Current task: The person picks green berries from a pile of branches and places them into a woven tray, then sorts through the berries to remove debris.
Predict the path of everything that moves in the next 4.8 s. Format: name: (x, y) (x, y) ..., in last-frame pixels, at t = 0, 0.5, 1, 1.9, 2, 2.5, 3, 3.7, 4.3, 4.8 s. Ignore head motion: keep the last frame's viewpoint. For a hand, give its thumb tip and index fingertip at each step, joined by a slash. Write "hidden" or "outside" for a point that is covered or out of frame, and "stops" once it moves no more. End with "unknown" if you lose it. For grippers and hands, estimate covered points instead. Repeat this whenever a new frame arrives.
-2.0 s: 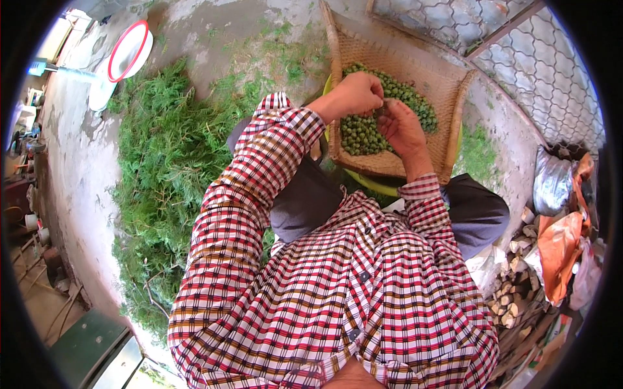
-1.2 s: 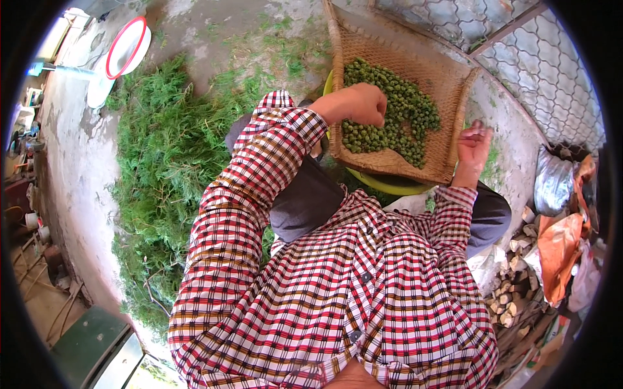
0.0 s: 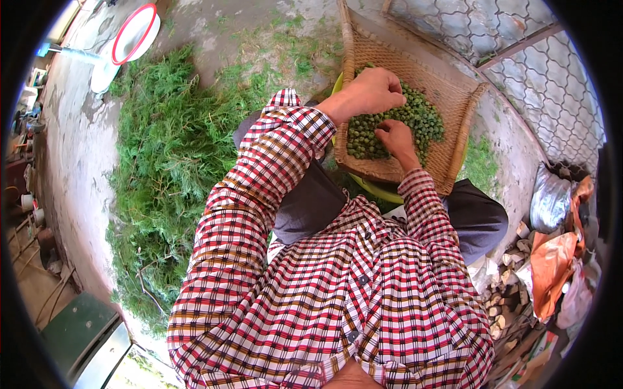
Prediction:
left hand: (402, 100)/(395, 97) (401, 98)/(396, 93) (398, 96)/(391, 92) (384, 108)/(380, 104) (383, 106)/(380, 102) (389, 110)/(386, 106) (391, 103)/(387, 98) (395, 103)/(388, 97) (389, 106)/(385, 100) (395, 123)/(391, 121)
right hand: (378, 132)/(382, 129) (357, 108)/(366, 95) (363, 119)/(362, 116) (392, 113)/(390, 111) (396, 114)/(395, 113) (485, 153)/(479, 149) (352, 126)/(352, 116) (357, 125)/(359, 118) (405, 126)/(403, 128) (406, 123)/(404, 124)

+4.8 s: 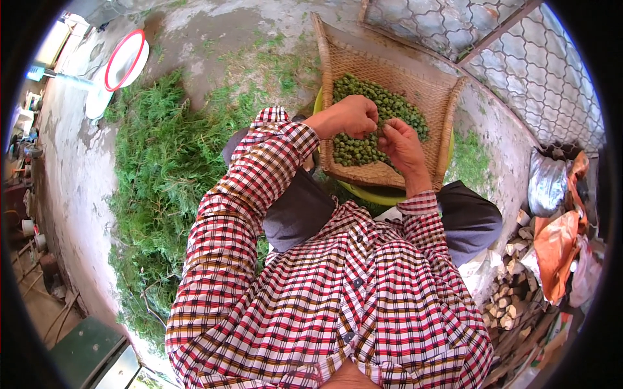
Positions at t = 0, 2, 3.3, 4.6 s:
left hand: (376, 126)/(373, 125) (358, 118)/(352, 115) (360, 126)/(354, 123) (363, 139)/(363, 136)
right hand: (388, 125)/(386, 126) (351, 141)/(361, 119) (408, 147)/(407, 148) (485, 144)/(479, 144)

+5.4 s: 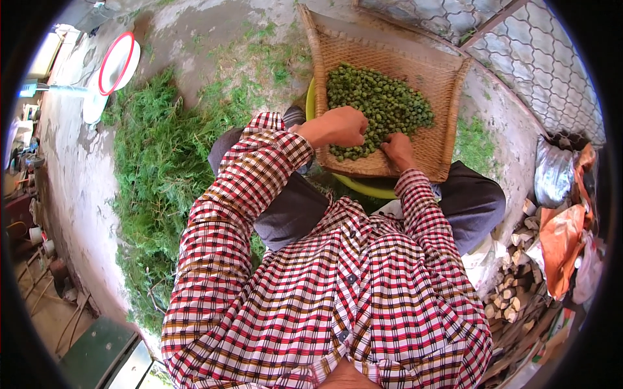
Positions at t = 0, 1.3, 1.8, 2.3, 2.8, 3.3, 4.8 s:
left hand: (359, 140)/(356, 135) (359, 141)/(355, 137) (361, 139)/(357, 135) (365, 134)/(361, 130) (369, 128)/(363, 125) (363, 126)/(360, 123) (347, 122)/(342, 117)
right hand: (385, 143)/(388, 143) (379, 144)/(385, 148) (390, 137)/(390, 139) (403, 132)/(403, 132) (444, 132)/(441, 133) (378, 140)/(381, 140) (471, 141)/(467, 140)

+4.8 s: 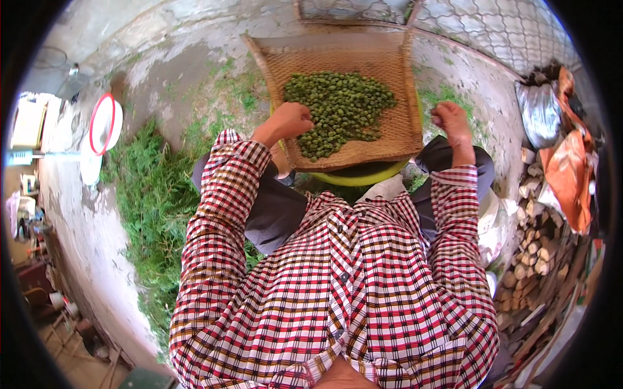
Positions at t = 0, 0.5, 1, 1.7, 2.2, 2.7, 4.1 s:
left hand: (310, 125)/(306, 122) (298, 130)/(294, 128) (308, 152)/(305, 149) (290, 99)/(286, 96) (288, 103)/(287, 96) (284, 99)/(284, 98) (273, 106)/(271, 104)
right hand: (437, 106)/(434, 107) (472, 124)/(473, 125) (463, 97)/(464, 97) (366, 61)/(372, 55) (376, 59)/(382, 53) (373, 59)/(378, 54) (370, 64)/(373, 59)

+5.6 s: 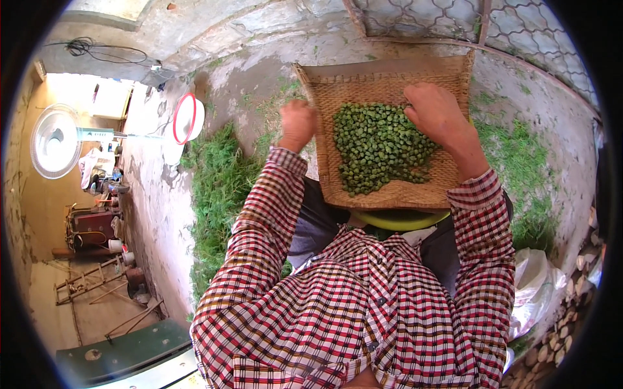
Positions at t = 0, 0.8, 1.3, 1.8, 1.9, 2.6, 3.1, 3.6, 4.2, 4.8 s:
left hand: (313, 117)/(311, 114) (342, 129)/(342, 126) (330, 111)/(333, 110) (333, 133)/(331, 134) (333, 135)/(330, 136) (334, 122)/(336, 121) (332, 138)/(331, 141) (338, 134)/(340, 133) (357, 166)/(359, 166) (351, 167)/(355, 167)

